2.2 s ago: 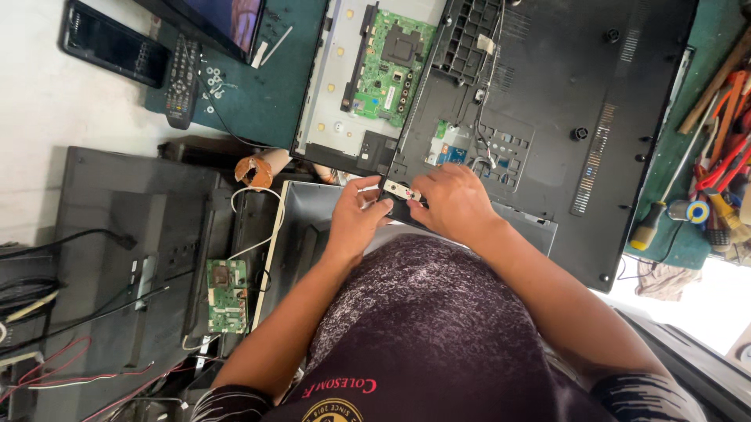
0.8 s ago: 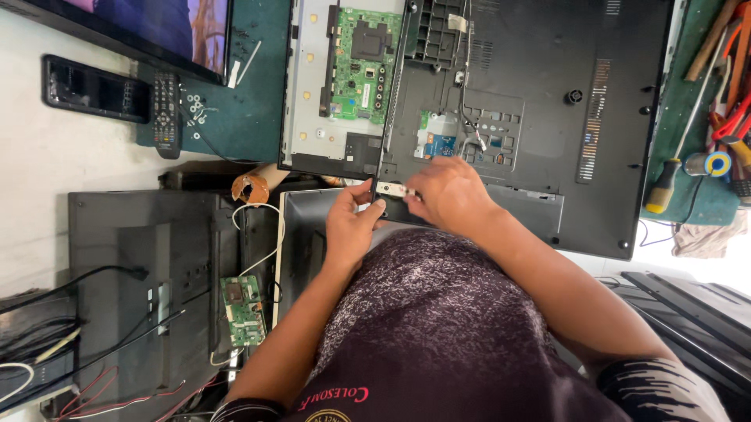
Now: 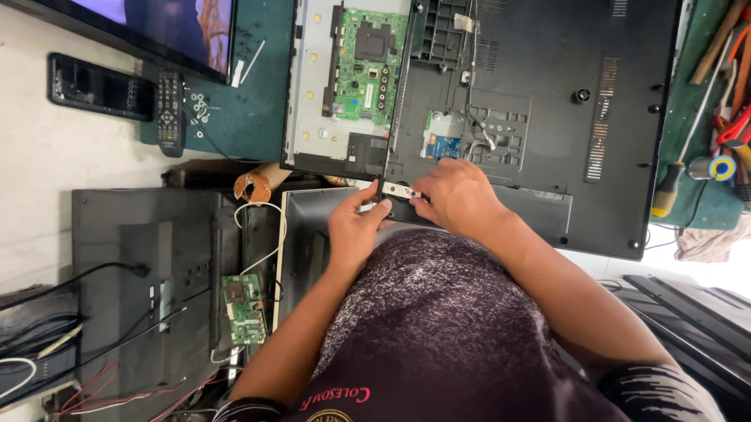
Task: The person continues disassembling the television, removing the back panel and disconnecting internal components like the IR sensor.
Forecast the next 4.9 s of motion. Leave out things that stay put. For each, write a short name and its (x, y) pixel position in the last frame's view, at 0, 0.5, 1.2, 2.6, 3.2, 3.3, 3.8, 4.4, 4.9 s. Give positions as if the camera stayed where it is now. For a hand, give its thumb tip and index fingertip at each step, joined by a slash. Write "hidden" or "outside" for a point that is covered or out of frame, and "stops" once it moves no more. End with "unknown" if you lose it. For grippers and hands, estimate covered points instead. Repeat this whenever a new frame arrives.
black plastic TV back panel: (532, 111) (531, 112) (533, 113) (526, 115) (513, 121) (513, 120) (510, 77) (484, 45) (484, 31)
small white IR sensor board with cable: (399, 190) (399, 187) (404, 188) (410, 192) (408, 187) (407, 185) (442, 157) (638, 76) (626, 32)
left hand: (387, 209)/(376, 191) (392, 213)/(376, 184) (395, 212)/(377, 188) (404, 217)/(389, 196) (410, 223)/(391, 193) (410, 221)/(392, 191) (446, 214)/(411, 149) (526, 154)/(475, 44) (541, 132)/(490, 25)
right hand: (416, 207)/(426, 201) (414, 200)/(422, 196) (411, 204)/(416, 189) (410, 210)/(410, 186) (411, 200)/(409, 185) (411, 197)/(408, 183) (431, 175)/(427, 154) (591, 54)/(589, 33) (589, 37)/(577, 30)

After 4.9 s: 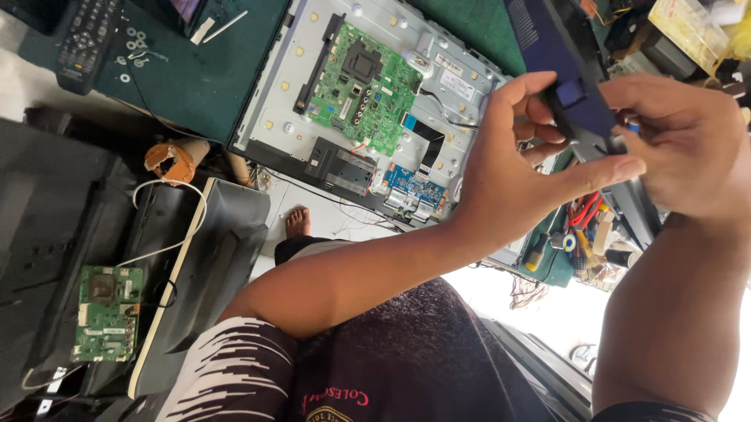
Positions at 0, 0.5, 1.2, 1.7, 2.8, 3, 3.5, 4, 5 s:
black plastic TV back panel: (575, 94) (641, 83) (616, 160) (572, 159) (583, 174) (578, 174) (511, 170) (474, 182) (485, 183)
small white IR sensor board with cable: (625, 131) (543, 144) (495, 133) (468, 148) (470, 166) (458, 170) (407, 202) (376, 213) (379, 216)
left hand: (621, 181)/(560, 90) (545, 194)/(506, 117) (475, 172)/(439, 106) (434, 190)/(395, 118) (451, 205)/(406, 132) (442, 216)/(405, 144) (346, 211)/(354, 185) (327, 218)/(326, 202) (339, 222)/(340, 202)
right hand: (602, 125)/(590, 118) (537, 164)/(529, 148) (504, 156)/(484, 152) (478, 177)/(468, 137) (477, 187)/(476, 153) (462, 192)/(466, 153) (408, 222)/(413, 196) (372, 227)/(373, 210) (371, 232)/(377, 214)

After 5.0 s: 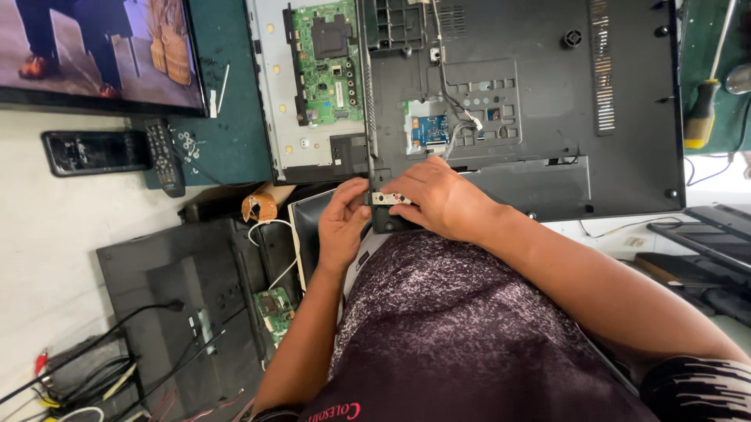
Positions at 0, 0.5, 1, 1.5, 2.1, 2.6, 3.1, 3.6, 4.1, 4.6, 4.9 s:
black plastic TV back panel: (520, 88) (518, 87) (513, 18) (468, 8) (519, 69) (520, 73) (520, 75) (522, 72) (522, 72) (522, 78) (524, 58)
small white IR sensor board with cable: (391, 198) (392, 199) (407, 188) (399, 201) (403, 187) (402, 188) (403, 188) (401, 187) (404, 186) (398, 182) (379, 162)
left hand: (369, 214)/(364, 194) (377, 216)/(371, 197) (376, 208)/(375, 191) (360, 204)/(356, 184) (385, 207)/(381, 188) (385, 206)/(382, 190) (386, 208)/(381, 189) (403, 217)/(383, 191) (399, 217)/(376, 191) (394, 211)/(371, 182) (369, 193)/(373, 175)
right hand: (388, 218)/(387, 198) (404, 212)/(407, 196) (411, 201)/(426, 200) (409, 211)/(407, 197) (435, 198)/(434, 191) (423, 191)/(431, 191) (421, 190)/(428, 191) (412, 186)/(426, 190) (424, 187)/(433, 190) (417, 192)/(425, 193) (403, 167)/(419, 167)

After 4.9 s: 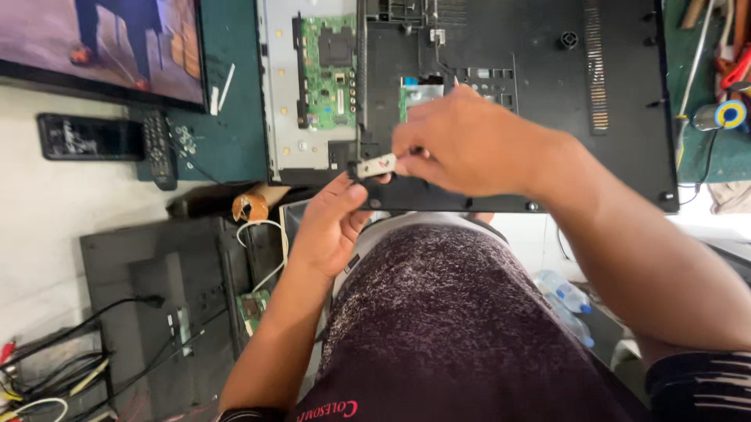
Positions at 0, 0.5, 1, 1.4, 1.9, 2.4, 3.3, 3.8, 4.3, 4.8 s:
black plastic TV back panel: (514, 82) (569, 87) (561, 94) (550, 95) (546, 95) (533, 108) (528, 125) (532, 127) (534, 123) (522, 118)
small white IR sensor board with cable: (375, 166) (356, 121) (361, 113) (362, 125) (353, 137) (379, 182) (412, 216) (417, 223) (420, 220) (425, 220)
left hand: (363, 198)/(367, 181) (316, 152)/(334, 127) (303, 148)/(328, 125) (299, 154)/(319, 134) (313, 167)/(327, 151) (346, 214)/(340, 181) (388, 244)/(385, 218) (399, 237)/(397, 218) (403, 238)/(401, 216) (410, 231)/(409, 213)
right hand: (398, 173)/(413, 174) (377, 110)/(409, 110) (375, 106)/(411, 110) (380, 141)/(404, 128) (367, 153)/(374, 135) (394, 197)/(402, 188) (401, 226)/(406, 210) (411, 230)/(415, 216) (421, 230)/(422, 220) (426, 229)/(421, 217)

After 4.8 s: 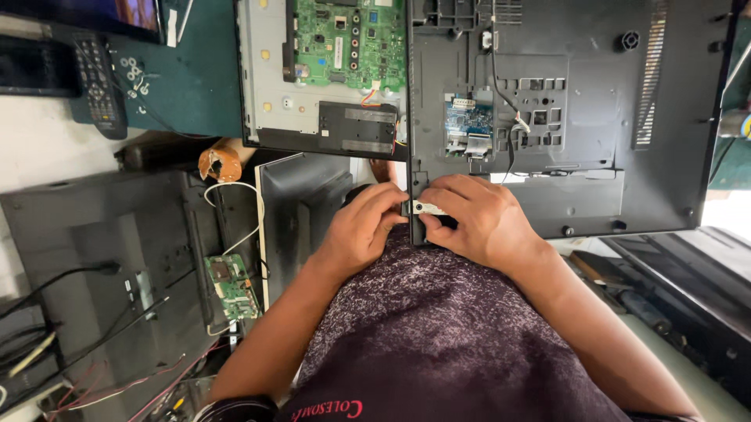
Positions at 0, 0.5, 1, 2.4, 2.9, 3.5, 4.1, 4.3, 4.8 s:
black plastic TV back panel: (563, 105) (557, 101) (557, 99) (658, 143) (662, 108) (540, 67) (532, 46) (530, 30) (528, 30)
small white IR sensor board with cable: (427, 207) (433, 203) (430, 199) (422, 125) (424, 135) (400, 181) (383, 172) (383, 173) (369, 171)
left hand: (409, 219)/(410, 198) (405, 216)/(406, 196) (419, 236)/(404, 191) (350, 160)/(371, 97) (352, 177)/(358, 102) (376, 203)/(365, 160) (369, 190)/(362, 162) (371, 192)/(365, 166) (451, 145)/(452, 103)
right hand: (426, 217)/(423, 204) (428, 220)/(428, 197) (440, 213)/(445, 203) (482, 65)/(508, 102) (458, 124)/(486, 140) (431, 199)/(432, 185) (610, 130)/(648, 104) (655, 164)/(687, 150) (673, 177)/(683, 161)

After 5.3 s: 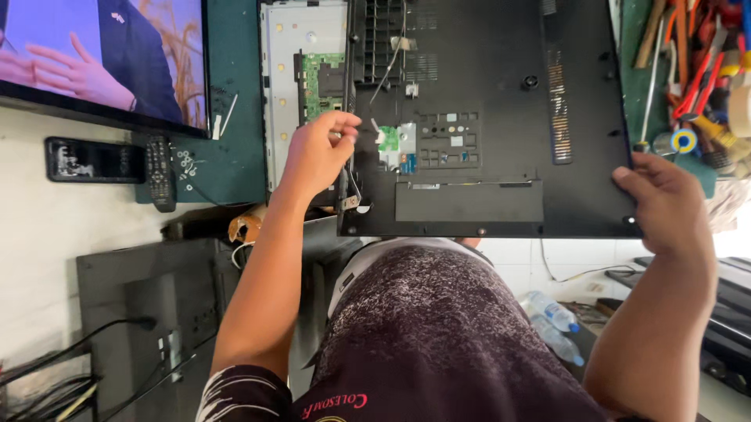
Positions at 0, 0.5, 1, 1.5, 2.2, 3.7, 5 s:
black plastic TV back panel: (483, 105) (494, 116) (496, 114) (490, 122) (477, 129) (475, 137) (480, 136)
small white IR sensor board with cable: (350, 203) (361, 206) (366, 206) (349, 199) (360, 203) (363, 209) (370, 212)
left hand: (353, 145)/(361, 132) (371, 220)/(376, 202) (365, 220)/(376, 198) (350, 209)/(343, 182) (348, 229)/(341, 216) (337, 220)/(343, 207) (347, 225)/(348, 210)
right hand: (621, 177)/(628, 165) (628, 174)/(635, 161) (630, 173)/(638, 158) (624, 179)/(618, 161) (608, 190)/(604, 169) (604, 193)/(599, 170) (609, 191)/(600, 162)

